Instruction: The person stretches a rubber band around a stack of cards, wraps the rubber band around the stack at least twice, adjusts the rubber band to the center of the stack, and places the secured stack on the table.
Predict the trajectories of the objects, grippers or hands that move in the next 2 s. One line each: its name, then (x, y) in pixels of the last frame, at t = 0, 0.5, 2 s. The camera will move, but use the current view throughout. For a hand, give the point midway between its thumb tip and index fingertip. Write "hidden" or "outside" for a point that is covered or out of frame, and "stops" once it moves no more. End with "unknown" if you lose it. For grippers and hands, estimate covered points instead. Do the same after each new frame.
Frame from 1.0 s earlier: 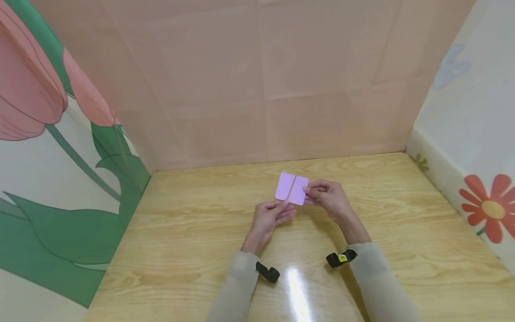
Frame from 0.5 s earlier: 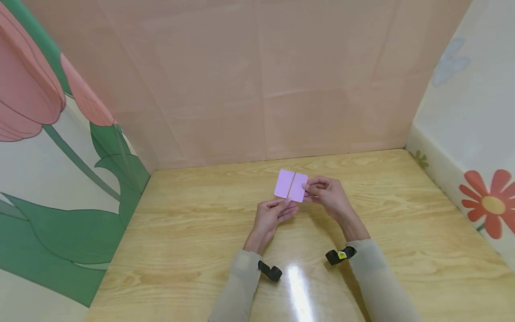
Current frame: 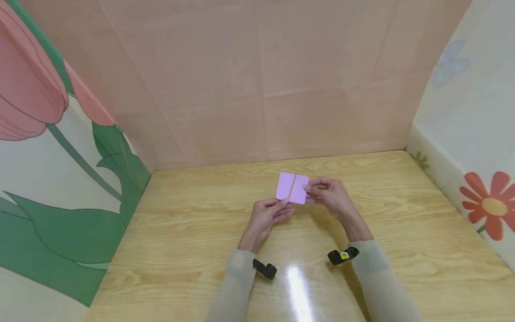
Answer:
pink card stack with rubber band: (292, 188) (292, 187) (286, 206)
left hand: (298, 202) (300, 201) (284, 203)
right hand: (315, 188) (315, 187) (307, 197)

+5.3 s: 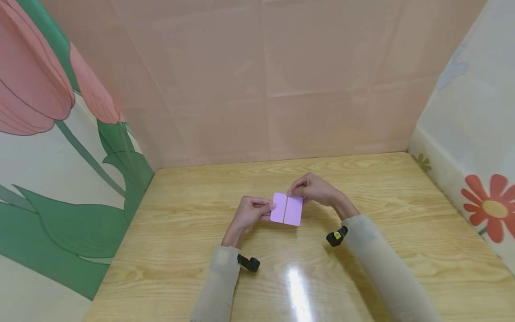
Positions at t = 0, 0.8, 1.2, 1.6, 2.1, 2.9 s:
pink card stack with rubber band: (286, 209) (278, 201) (278, 203) (280, 202) (277, 197) (276, 196)
left hand: (284, 206) (277, 200) (276, 202) (279, 202) (276, 197) (275, 196)

